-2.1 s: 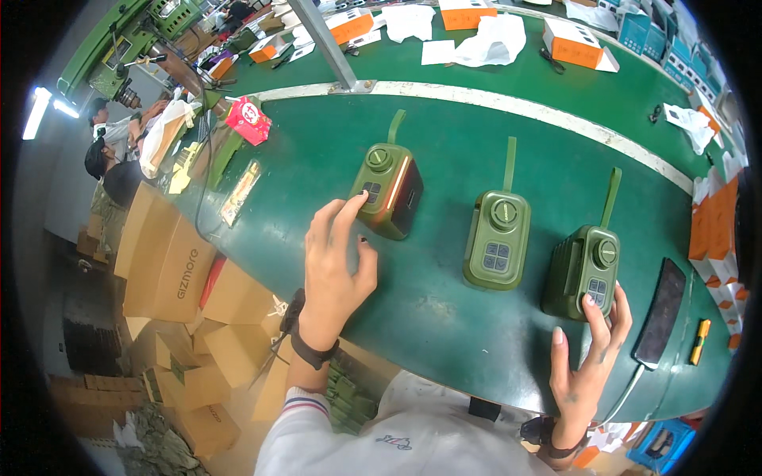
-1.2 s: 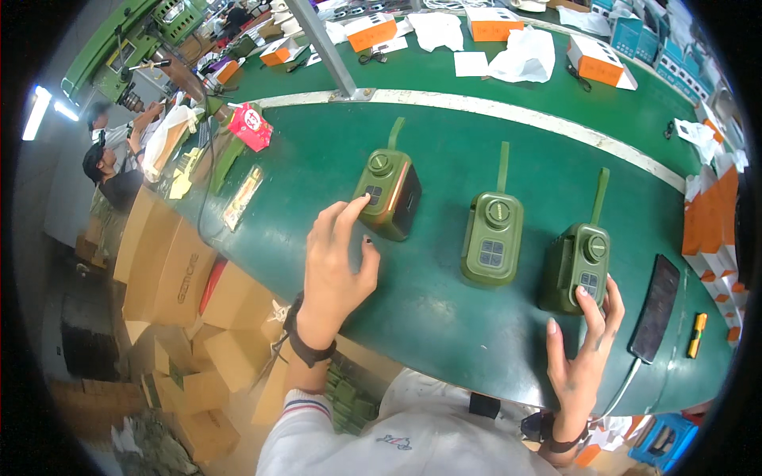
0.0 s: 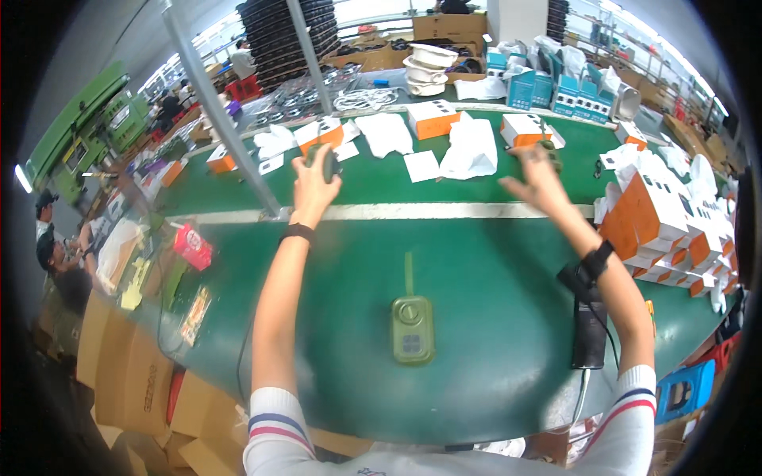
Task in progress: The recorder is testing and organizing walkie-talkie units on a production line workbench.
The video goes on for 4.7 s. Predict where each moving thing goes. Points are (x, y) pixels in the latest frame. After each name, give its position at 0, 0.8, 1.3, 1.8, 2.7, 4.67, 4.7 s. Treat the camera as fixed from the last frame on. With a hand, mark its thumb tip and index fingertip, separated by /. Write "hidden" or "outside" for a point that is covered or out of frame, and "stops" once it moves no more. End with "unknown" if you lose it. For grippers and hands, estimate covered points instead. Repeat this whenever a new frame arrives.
olive green walkie-talkie unit with strap: (324, 163) (317, 191) stops
olive green walkie-talkie unit with strap: (412, 330) (457, 153) (421, 180) stops
olive green walkie-talkie unit with strap: (545, 158) (573, 181) (573, 181) (573, 181) hidden hidden hidden
left hand: (333, 179)/(327, 145) (346, 269)/(329, 229) (424, 349)/(418, 304) (430, 361)/(444, 322) (442, 359)/(451, 315) (430, 364)/(445, 319) (431, 364)/(445, 319)
right hand: (506, 182)/(513, 151) (448, 164)/(452, 135) (460, 381)/(445, 350) (455, 395)/(439, 356) (453, 374)/(448, 334) (444, 365)/(443, 355) (445, 365)/(444, 355)

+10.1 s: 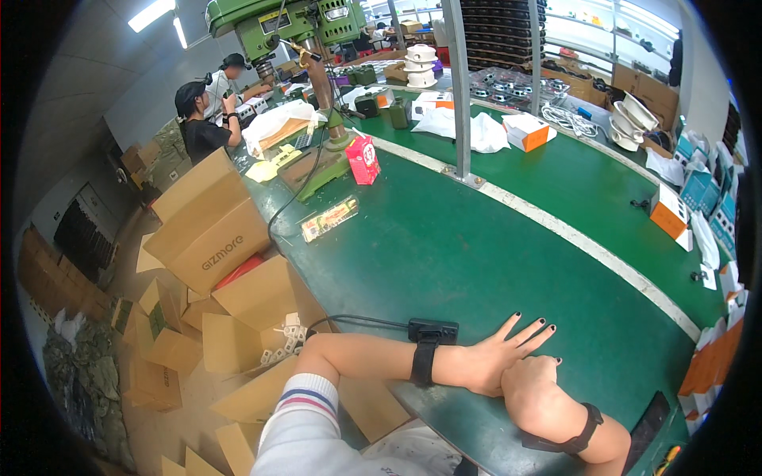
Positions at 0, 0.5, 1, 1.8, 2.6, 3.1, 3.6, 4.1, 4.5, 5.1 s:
olive green walkie-talkie unit with strap: (368, 106) (368, 106) (368, 106) (368, 106) (368, 106) (368, 106) (368, 106) (368, 106) (449, 122) (439, 132)
olive green walkie-talkie unit with strap: (400, 113) (400, 113) (400, 113) (400, 113) (400, 113) (400, 113) (400, 113) (400, 113) (400, 113) (556, 120)

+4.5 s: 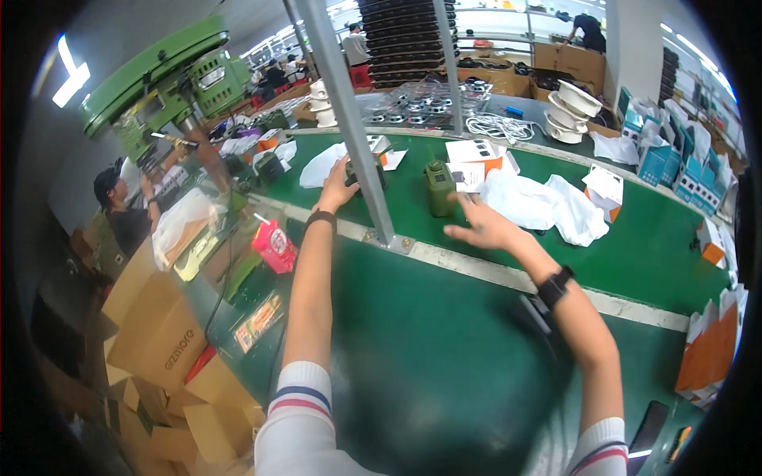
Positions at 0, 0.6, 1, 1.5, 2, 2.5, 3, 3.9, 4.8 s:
olive green walkie-talkie unit with strap: (361, 174) (346, 203) (376, 336) outside outside outside outside outside outside
olive green walkie-talkie unit with strap: (439, 189) (476, 218) (538, 342) outside outside outside stops
left hand: (354, 185)/(346, 157) (354, 211)/(335, 198) (384, 313)/(360, 291) outside/(467, 475) outside outside outside outside outside
right hand: (447, 234)/(455, 202) (470, 219)/(483, 200) (527, 356)/(553, 323) outside outside outside outside outside outside

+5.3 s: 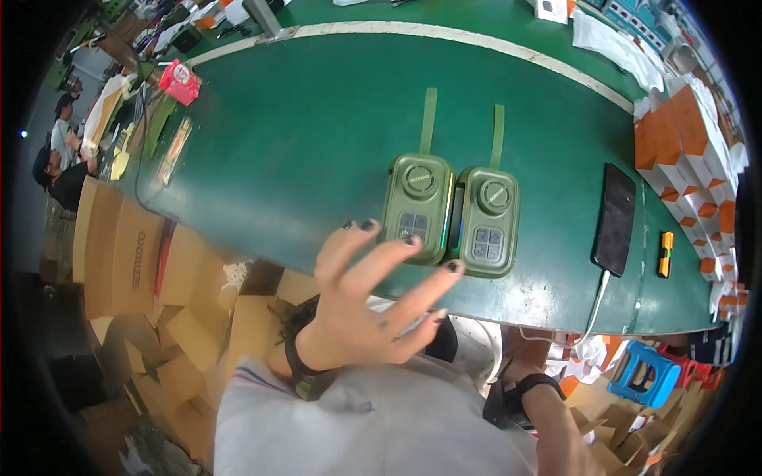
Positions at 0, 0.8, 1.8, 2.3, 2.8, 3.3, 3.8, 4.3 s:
left hand: (422, 298)/(440, 263) (439, 284)/(478, 250) (442, 280)/(478, 243) (446, 274)/(478, 239) (450, 287)/(484, 251) (429, 280)/(476, 250) (413, 269)/(406, 223) (417, 279)/(423, 231)
right hand: (500, 456)/(520, 442) (478, 429)/(481, 409) (479, 419)/(469, 408) (473, 419)/(458, 414) (482, 430)/(464, 428) (540, 415)/(518, 404) (457, 283)/(482, 237) (453, 282)/(495, 244)

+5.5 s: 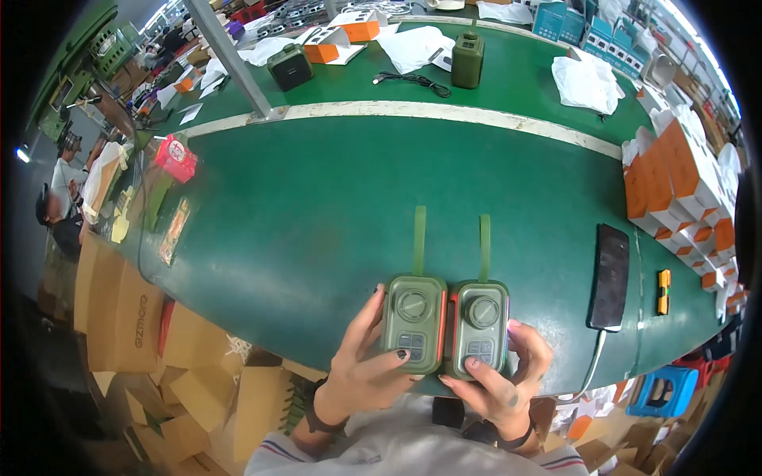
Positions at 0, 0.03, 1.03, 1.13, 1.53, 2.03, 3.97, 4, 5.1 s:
olive green walkie-talkie unit with strap: (468, 59) (468, 59) (468, 59) (468, 59) (542, 72) (550, 83) (494, 191) stops
olive green walkie-talkie unit with strap: (289, 67) (289, 67) (289, 67) (289, 67) (347, 54) (383, 64) (427, 182) stops
left hand: (420, 370)/(409, 353) (420, 369)/(409, 352) (393, 405)/(394, 358) (352, 361)/(353, 287) (346, 67)/(326, 35) (388, 83)/(369, 54) (426, 217)/(427, 182) stops
right hand: (443, 383)/(471, 366) (443, 383)/(471, 366) (474, 399)/(490, 371) (517, 381)/(533, 333) (530, 79)/(552, 52) (543, 85)/(559, 68) (496, 231)/(508, 192) stops

